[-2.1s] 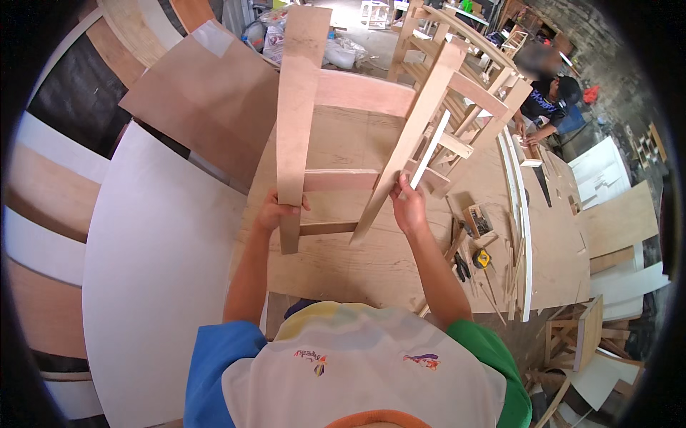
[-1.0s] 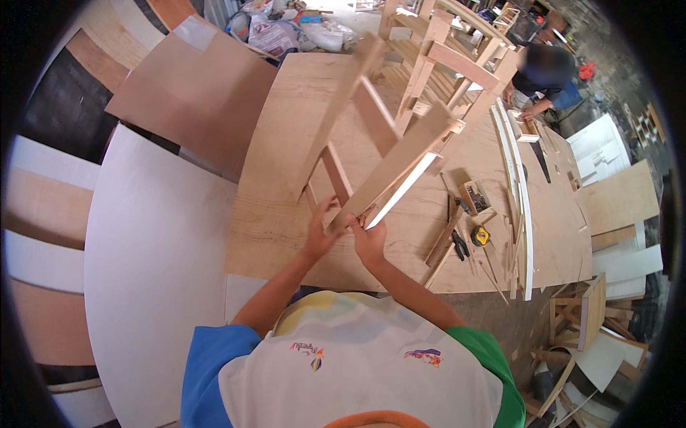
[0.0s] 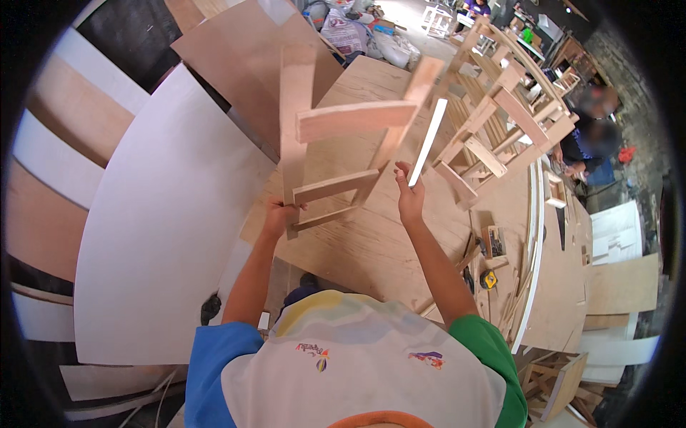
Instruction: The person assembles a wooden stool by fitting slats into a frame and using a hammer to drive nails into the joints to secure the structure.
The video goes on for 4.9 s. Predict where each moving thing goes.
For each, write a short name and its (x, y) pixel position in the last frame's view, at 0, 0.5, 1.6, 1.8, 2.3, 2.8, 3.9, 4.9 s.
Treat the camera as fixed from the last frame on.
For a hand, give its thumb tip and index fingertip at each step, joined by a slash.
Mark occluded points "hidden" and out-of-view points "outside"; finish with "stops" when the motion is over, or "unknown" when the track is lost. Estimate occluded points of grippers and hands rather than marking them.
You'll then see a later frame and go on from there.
ladder-shaped wooden frame: (341, 171) (321, 176) (352, 154) (346, 159) (331, 161) (328, 160) stops
short white-faced wooden slat: (428, 142) (395, 133) (390, 212) (381, 216) (365, 224) (361, 218) (357, 214) (357, 214)
left hand: (295, 210)/(302, 204) (288, 210)/(291, 204) (310, 182)/(312, 181) (303, 185)/(306, 183) (297, 191)/(300, 189) (294, 193)/(298, 190) (295, 188)/(297, 190) (298, 188)/(300, 190)
right hand: (402, 171)/(400, 168) (369, 165)/(368, 169) (375, 241)/(379, 237) (368, 246)/(371, 242) (366, 252)/(373, 240) (368, 246)/(374, 230) (365, 249)/(370, 223) (363, 249)/(370, 223)

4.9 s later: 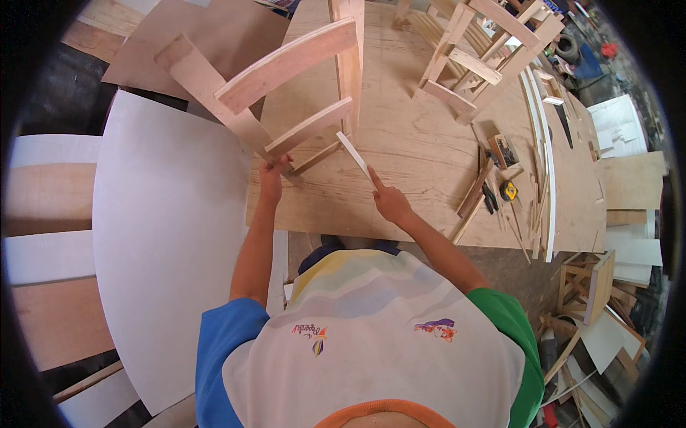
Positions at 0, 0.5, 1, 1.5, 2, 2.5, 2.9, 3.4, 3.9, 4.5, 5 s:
ladder-shaped wooden frame: (303, 111) (302, 111) (309, 109) (343, 109) (361, 133) (376, 153) stops
short white-faced wooden slat: (357, 160) (355, 159) (362, 162) (408, 130) (425, 147) (443, 161) (446, 211) (461, 235) (500, 251) (513, 250) (518, 226)
left hand: (286, 157)/(289, 157) (284, 155)/(287, 156) (289, 158)/(290, 158) (313, 150)/(317, 148) (336, 163)/(342, 160) (350, 181)/(352, 184) (353, 196)/(354, 198) (369, 206)/(365, 197) (479, 259)/(477, 254) (511, 259)/(509, 259) (519, 229)/(516, 229)
right hand: (376, 194)/(374, 166) (375, 194)/(373, 166) (382, 194)/(380, 169) (397, 167)/(400, 157) (414, 177)/(421, 174) (434, 187)/(441, 183) (431, 239)/(434, 235) (440, 261)/(443, 256) (483, 276)/(485, 269) (503, 276)/(503, 270) (525, 253)/(531, 248)

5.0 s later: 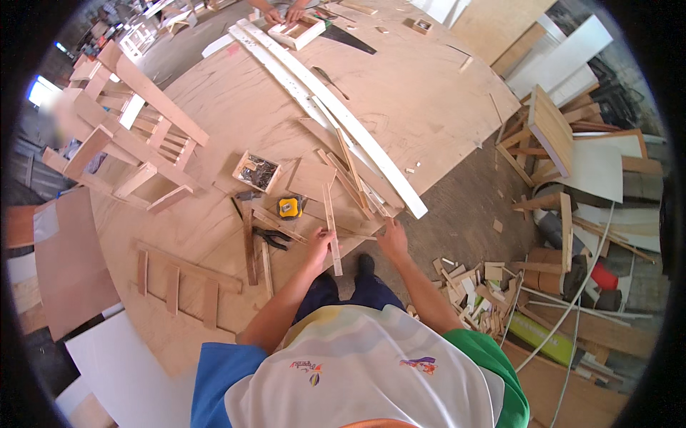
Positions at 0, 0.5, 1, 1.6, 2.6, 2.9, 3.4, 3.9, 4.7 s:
short white-faced wooden slat: (331, 229) (325, 220) (335, 218) (345, 184) (334, 208) (309, 219) (280, 216) (269, 206) (293, 233)
short white-faced wooden slat: (352, 168) (352, 168) (367, 196) (354, 178) (344, 206) (319, 215) (290, 211) (279, 199) (300, 225)
short white-faced wooden slat: (329, 119) (329, 119) (329, 119) (329, 119) (329, 119) (329, 119) (329, 119) (333, 121) (311, 218)
left hand: (334, 232)/(332, 233) (330, 225)/(324, 222) (338, 223)/(333, 217) (362, 197)/(344, 183) (349, 212)/(333, 207) (323, 222)/(308, 217) (295, 219)/(286, 215) (284, 205)/(277, 202) (317, 233)/(304, 224)
right hand: (381, 233)/(386, 221) (382, 224)/(380, 213) (390, 218)/(385, 204) (386, 218)/(377, 199) (375, 226)/(367, 218) (361, 182)/(359, 173) (351, 148)/(355, 146) (357, 160)/(357, 160) (357, 242)/(359, 235)

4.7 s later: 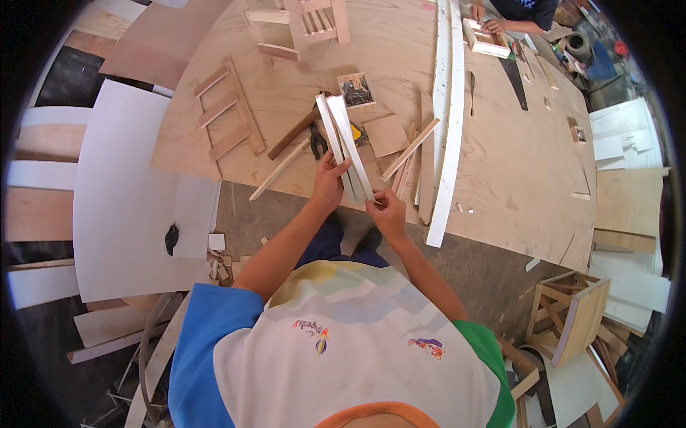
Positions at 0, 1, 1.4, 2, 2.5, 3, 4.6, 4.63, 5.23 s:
short white-faced wooden slat: (332, 146) (183, 194) (160, 192) (159, 142) (176, 134) (175, 132) (178, 142) (178, 142) (180, 136)
short white-faced wooden slat: (343, 148) (190, 192) (164, 188) (165, 139) (181, 130) (180, 128) (183, 140) (183, 140) (184, 133)
short white-faced wooden slat: (355, 149) (193, 184) (167, 179) (168, 136) (183, 127) (180, 126) (184, 138) (184, 138) (185, 131)
left hand: (348, 162)/(346, 149) (190, 203)/(184, 191) (165, 191)/(160, 185) (175, 144)/(174, 138) (186, 138)/(187, 132) (184, 139)/(188, 128) (189, 146)/(193, 142) (189, 147)/(193, 142) (190, 146)/(194, 137)
right hand: (368, 202)/(375, 200) (218, 218)/(218, 208) (193, 201)/(192, 195) (185, 145)/(186, 133) (174, 135)/(174, 128) (170, 133)/(170, 125) (172, 142)/(168, 136) (171, 142)/(168, 136) (171, 140)/(174, 133)

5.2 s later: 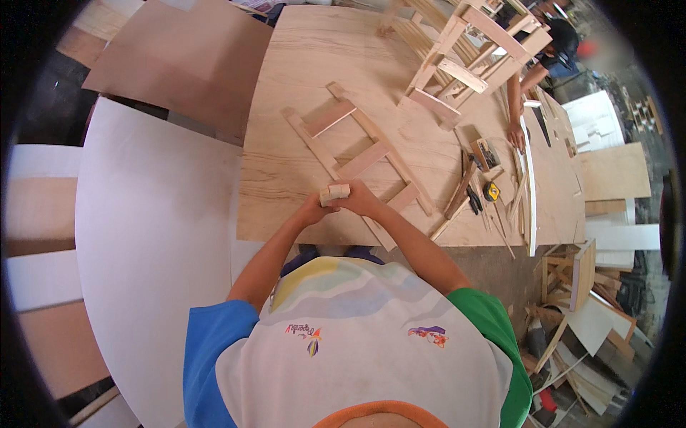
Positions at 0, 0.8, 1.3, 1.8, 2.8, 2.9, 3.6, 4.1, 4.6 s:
ladder-shaped wooden frame: (361, 162) (361, 162) (361, 162) (361, 162) (358, 164) (358, 164) (356, 142) (319, 93) (301, 107)
short white-faced wooden slat: (326, 196) (390, 194) (434, 181) (416, 176) (420, 174) (420, 174) (425, 161) (382, 158) (382, 184)
short white-faced wooden slat: (336, 193) (372, 200) (401, 192) (388, 192) (399, 192) (398, 191) (399, 177) (373, 167) (382, 191)
short white-faced wooden slat: (344, 190) (382, 198) (410, 190) (398, 187) (406, 190) (406, 189) (408, 175) (380, 164) (390, 187)
left hand: (338, 208)/(341, 196) (379, 204)/(387, 199) (362, 185)/(359, 184) (350, 193)/(343, 192) (326, 162)/(317, 168) (326, 161)/(316, 168) (329, 135)/(322, 127) (286, 92)/(275, 77) (261, 115)/(252, 100)
right hand: (330, 204)/(327, 194) (371, 229)/(370, 223) (396, 215)/(394, 213) (392, 214)/(388, 212) (393, 208)/(395, 207) (392, 208)/(395, 207) (391, 195)/(390, 193) (368, 191)/(370, 189) (381, 207)/(387, 205)

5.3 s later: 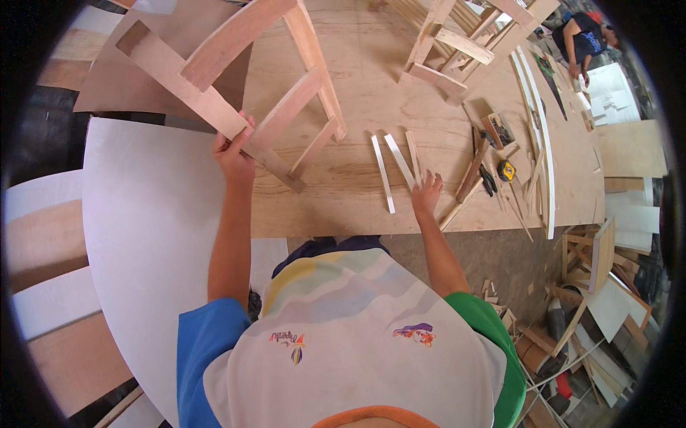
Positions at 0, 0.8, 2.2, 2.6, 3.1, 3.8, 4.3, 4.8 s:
ladder-shaped wooden frame: (285, 109) (278, 120) (312, 127) (303, 124) (305, 125) (304, 123) (298, 117) (327, 108)
short white-faced wooden slat: (402, 163) (329, 188) (336, 197) (333, 194) (335, 196) (333, 196) (332, 193) (415, 113)
left hand: (247, 129)/(235, 114) (265, 154)/(255, 141) (304, 179)/(304, 173) (302, 180)/(302, 173) (303, 181)/(304, 174) (305, 177)/(303, 175) (302, 176)/(301, 172) (308, 172)/(308, 168)
right hand: (415, 183)/(425, 173) (357, 210)/(348, 189) (363, 218)/(352, 196) (361, 217)/(350, 193) (360, 218)/(350, 195) (358, 217)/(349, 195) (358, 212)/(348, 190) (407, 152)/(413, 143)

